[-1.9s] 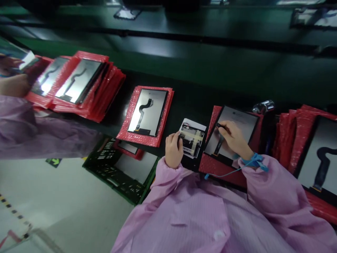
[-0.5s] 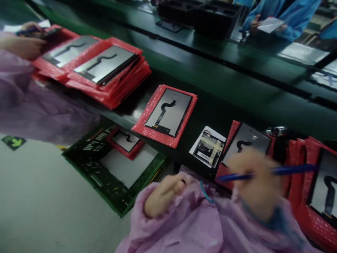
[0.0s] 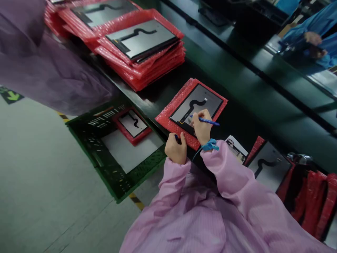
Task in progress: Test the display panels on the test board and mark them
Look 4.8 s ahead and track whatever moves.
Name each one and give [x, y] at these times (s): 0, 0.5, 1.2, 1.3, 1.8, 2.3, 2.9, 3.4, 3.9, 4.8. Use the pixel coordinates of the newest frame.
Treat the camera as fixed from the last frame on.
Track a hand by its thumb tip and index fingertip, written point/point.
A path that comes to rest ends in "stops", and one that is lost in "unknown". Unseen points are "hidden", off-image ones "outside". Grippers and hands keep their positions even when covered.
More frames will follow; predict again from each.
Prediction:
blue marker pen: [205, 120] [201, 122] [274, 187] [280, 193] [305, 227] [297, 209] [297, 189] stops
taped test circuit board: [236, 150] [236, 150] [236, 150] [236, 150] [236, 150] [236, 150] [236, 150] [236, 150] [236, 150] [230, 162]
left hand: [181, 132]/[178, 138] [181, 133]/[179, 138] [246, 192]/[246, 189] [251, 197]/[250, 193] [285, 227]/[291, 222] [286, 211]/[297, 194] [232, 155]/[228, 152] unknown
right hand: [194, 112]/[197, 116] [191, 115]/[196, 123] [265, 174]/[263, 188] [271, 179]/[269, 194] [317, 217]/[300, 220] [292, 199]/[287, 193] [273, 180]/[277, 170] [266, 160]/[262, 150] [272, 159]/[269, 153] [252, 157]/[250, 162]

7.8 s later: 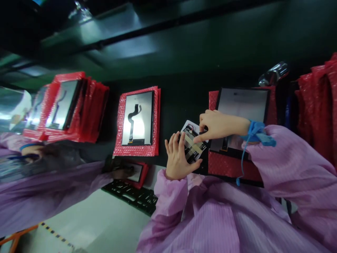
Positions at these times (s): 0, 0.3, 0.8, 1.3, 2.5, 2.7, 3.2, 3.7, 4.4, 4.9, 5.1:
taped test circuit board: [193, 144] [192, 140] [192, 137] [192, 136] [194, 137] [196, 137] [200, 139] stops
left hand: [201, 158]/[184, 133] [198, 149]/[181, 128] [195, 146]/[176, 125] [202, 146]/[175, 125] [204, 150]/[188, 129] [205, 150]/[192, 131] [208, 151]/[201, 133] stops
right hand: [193, 141]/[204, 136] [192, 127]/[202, 129] [188, 133]/[199, 127] [194, 128]/[201, 129] [207, 120]/[210, 125] [209, 120]/[212, 125] [211, 129]/[216, 135] [210, 132]/[215, 137] [210, 133]/[214, 138] [209, 135]/[210, 137] [210, 133]/[208, 136]

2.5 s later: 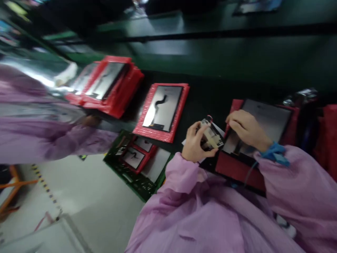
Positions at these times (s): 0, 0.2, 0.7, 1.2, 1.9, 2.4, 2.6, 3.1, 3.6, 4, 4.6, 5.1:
taped test circuit board: [212, 136] [220, 134] [223, 134] [222, 132] [222, 132] [220, 132] [220, 131] [219, 133] [221, 134] [221, 135] [226, 137] [230, 139]
left hand: [217, 149]/[209, 126] [218, 150]/[212, 128] [220, 152]/[220, 133] [221, 152]/[221, 134] [221, 153]/[221, 134] [221, 152]/[220, 134] [221, 152]/[220, 134] [220, 153]/[222, 139] [219, 153]/[223, 139] [218, 154]/[225, 139] [218, 153]/[225, 137] [218, 147]/[215, 125]
right hand: [229, 122]/[229, 128] [231, 122]/[231, 129] [231, 131]/[233, 138] [229, 134]/[231, 140] [228, 135]/[230, 141] [226, 137]/[226, 139] [228, 135]/[225, 138] [227, 135]/[229, 140] [228, 135]/[229, 140] [227, 135]/[227, 139] [256, 129]/[251, 123] [268, 169]/[278, 155]

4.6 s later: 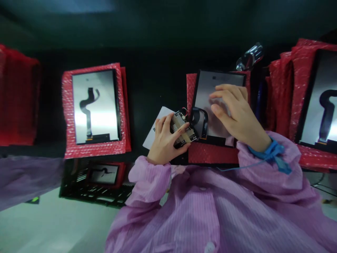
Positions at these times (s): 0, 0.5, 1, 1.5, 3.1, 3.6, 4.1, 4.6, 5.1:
taped test circuit board: [183, 129] [187, 131] [185, 139] [185, 139] [185, 139] [185, 139] [185, 139] [185, 139] [179, 127]
display panel with flex cable: [218, 108] [218, 108] [218, 108] [217, 107] [186, 77] [196, 68] [176, 61] [188, 45] [192, 45]
left hand: [187, 142]/[188, 123] [185, 136]/[171, 114] [204, 157]/[204, 146] [189, 153]/[190, 145] [194, 149]/[174, 112] unknown
right hand: [213, 107]/[209, 100] [233, 144]/[240, 126] [244, 140]/[246, 120] [234, 117]/[239, 112] [208, 131]/[201, 135] [207, 138]/[201, 125] unknown

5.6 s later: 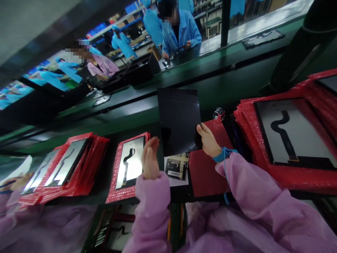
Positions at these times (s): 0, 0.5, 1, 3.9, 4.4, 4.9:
display panel with flex cable: [180, 122] [175, 129] [172, 128] [178, 127] [181, 125] [181, 125]
right hand: [196, 124]/[192, 123] [193, 129]/[194, 122] [187, 143]/[189, 124] unknown

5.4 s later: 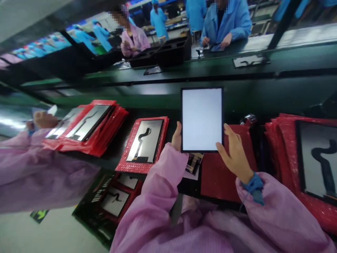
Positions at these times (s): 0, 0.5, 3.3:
right hand: [217, 144]/[224, 123] [211, 147]/[214, 130] [198, 138]/[208, 104]

